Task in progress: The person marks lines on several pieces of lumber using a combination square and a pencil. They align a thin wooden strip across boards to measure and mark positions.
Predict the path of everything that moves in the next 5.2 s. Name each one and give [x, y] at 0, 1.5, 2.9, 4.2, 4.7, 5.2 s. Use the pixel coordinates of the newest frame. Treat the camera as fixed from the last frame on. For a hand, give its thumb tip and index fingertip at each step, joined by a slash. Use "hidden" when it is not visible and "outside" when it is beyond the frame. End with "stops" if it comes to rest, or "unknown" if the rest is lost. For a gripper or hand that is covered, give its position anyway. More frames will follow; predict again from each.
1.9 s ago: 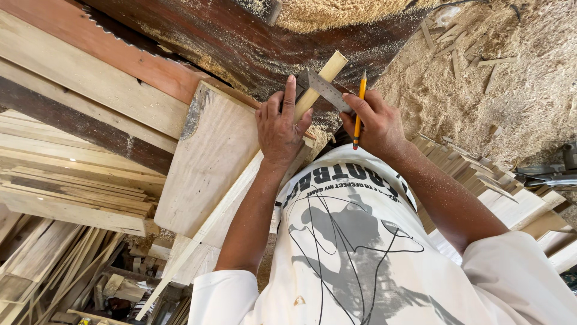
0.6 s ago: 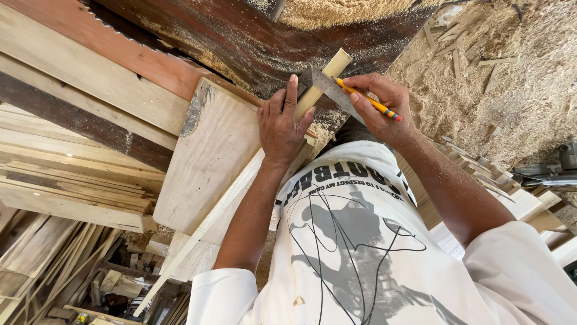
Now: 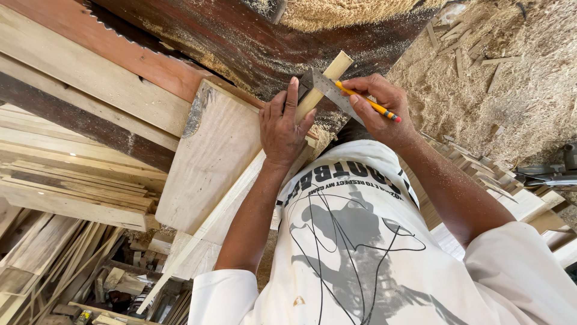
long thin wooden strip: [243, 182] [243, 181] [249, 216] [215, 262] [196, 252] [231, 191]
metal try square: [332, 91] [333, 93] [507, 37] hidden hidden hidden
yellow pencil: [368, 101] [368, 97] [496, 84] [396, 15] [387, 16] hidden
left hand: [315, 112]/[293, 80] [315, 112]/[293, 80] [311, 114]/[295, 92] [321, 98]/[303, 94] [225, 187]/[220, 182] [252, 256]/[257, 252]
right hand: [353, 97]/[346, 86] [354, 92]/[345, 83] [471, 67]/[486, 67] [384, 38]/[375, 23] [365, 22]/[355, 9] outside

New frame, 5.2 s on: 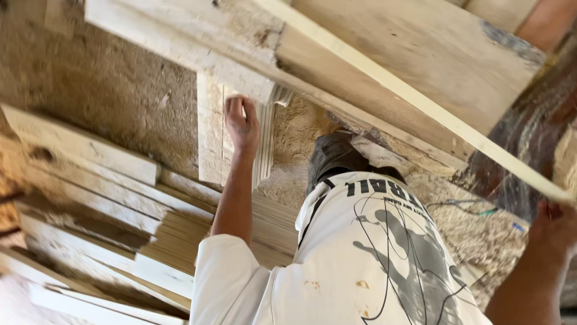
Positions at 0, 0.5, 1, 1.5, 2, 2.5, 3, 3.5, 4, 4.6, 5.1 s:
long thin wooden strip: [388, 79] hidden hidden hidden hidden hidden [404, 215] [404, 215] [404, 215] outside outside
yellow pencil: hidden hidden hidden hidden [257, 266] [303, 262] [370, 257] [476, 249] [516, 277] [474, 210] [465, 67]
wide wooden board with a knot: hidden [246, 273] [246, 273] [246, 273] [243, 270] [254, 266] [299, 265] [407, 221] [450, 219] [414, 187] [437, 115]
left hand: [249, 100]/[253, 106] [317, 241]/[314, 243] [293, 276]/[293, 276] [277, 311]/[273, 313] [263, 291]/[259, 296] [269, 268]/[273, 265] [286, 272]/[290, 257] [361, 254]/[371, 236] [313, 88]/[320, 82] outside outside

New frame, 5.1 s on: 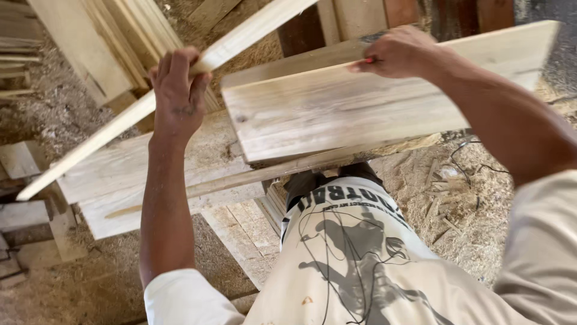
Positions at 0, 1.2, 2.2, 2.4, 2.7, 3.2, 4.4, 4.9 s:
long thin wooden strip: [185, 75] [287, 114] [237, 158] [236, 159] [237, 158] [239, 157] stops
yellow pencil: [370, 60] [487, 69] [424, 120] [423, 122] stops
wide wooden board with a knot: [383, 101] [340, 112] stops
left hand: [208, 65]/[200, 58] [269, 126]/[267, 113] [236, 169]/[229, 161] [237, 170]/[229, 158] [240, 167]/[229, 158] [241, 165]/[228, 158] [242, 158]/[238, 153] [243, 159]/[238, 154]
right hand: [356, 72]/[376, 72] [478, 75]/[488, 51] [419, 121]/[421, 117] [417, 124]/[419, 118] [413, 126]/[418, 119] [412, 126]/[418, 121] [409, 129]/[409, 120] [410, 128]/[411, 121]

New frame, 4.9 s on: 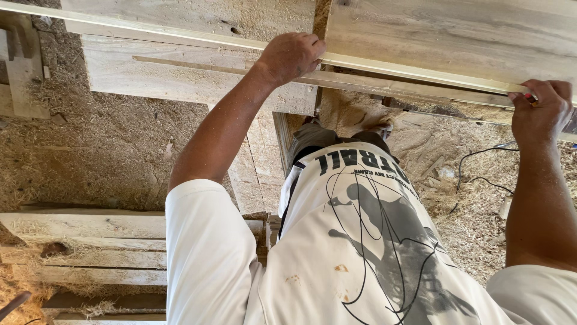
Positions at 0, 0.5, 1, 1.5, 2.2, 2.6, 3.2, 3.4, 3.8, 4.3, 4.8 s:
long thin wooden strip: [311, 55] [339, 61] [344, 64] [405, 77] [427, 80] [400, 75] [409, 78] [410, 77] [415, 78] [406, 77] [413, 78]
yellow pencil: [531, 98] [525, 99] [503, 99] [538, 105] outside outside outside outside stops
left hand: [318, 60]/[315, 50] [337, 68]/[344, 46] [400, 80]/[399, 72] [388, 75]/[387, 72] [384, 73]/[390, 72] [387, 74]/[391, 73] [387, 75]/[393, 75] [388, 75]/[394, 75] [392, 75]/[398, 75] [384, 75]/[388, 76] [390, 75]/[397, 75]
right hand: [514, 98]/[522, 89] [512, 98]/[517, 91] [500, 95]/[505, 87] [560, 107]/outside [576, 106]/outside outside outside outside outside outside outside

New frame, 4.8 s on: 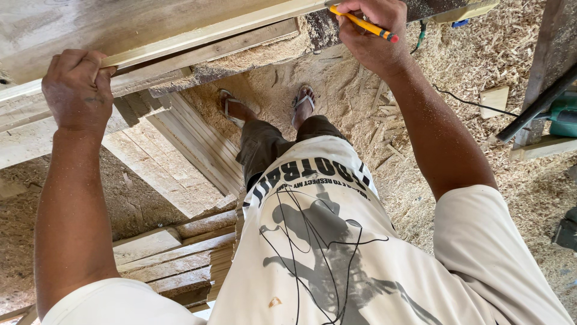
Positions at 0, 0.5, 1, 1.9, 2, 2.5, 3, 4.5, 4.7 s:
long thin wooden strip: [144, 52] [144, 52] [147, 52] [161, 48] [161, 48] [163, 46] [158, 49] outside outside
yellow pencil: [364, 24] [373, 24] [378, 26] [377, 18] [377, 18] [378, 18] [435, 19] [404, 132] [423, 104]
left hand: [101, 66]/[105, 63] [101, 68]/[105, 61] [106, 66]/[107, 62] [112, 67]/[114, 62] [112, 67]/[114, 62] [114, 66]/[116, 60] [113, 65]/[115, 60] outside [429, 7]/outside
right hand: [345, 9]/[341, 8] [351, 12]/[349, 11] [356, 15]/[355, 14] [354, 7]/[352, 8] [353, 7]/[353, 8] [354, 7]/[352, 7] [410, 8]/[408, 6] [398, 107]/[408, 102] [419, 86]/[426, 85]

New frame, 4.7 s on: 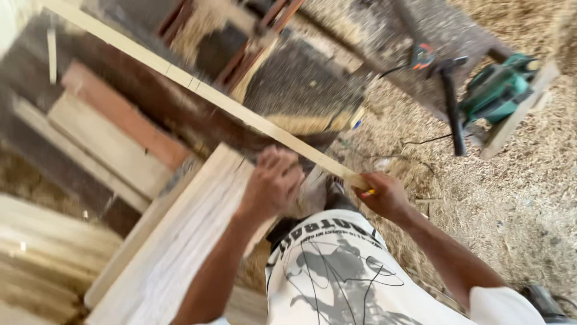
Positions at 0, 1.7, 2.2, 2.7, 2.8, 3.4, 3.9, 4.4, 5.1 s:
long thin wooden strip: [194, 85] [314, 100] [314, 100] [314, 100] [314, 100] [314, 100] [314, 100] hidden hidden
metal try square: hidden hidden hidden hidden hidden [247, 220] [201, 203] [241, 184] [246, 176]
yellow pencil: [368, 192] hidden hidden hidden hidden [339, 195] [315, 227] [287, 202] [290, 196]
left hand: [304, 178]/[299, 174] [332, 210]/[326, 220] [334, 208]/[330, 217] [310, 190]/[310, 202] [290, 178]/[296, 188] [186, 240]/[220, 230] [244, 253]/[230, 239] [266, 226]/[258, 208] [269, 225]/[257, 187]

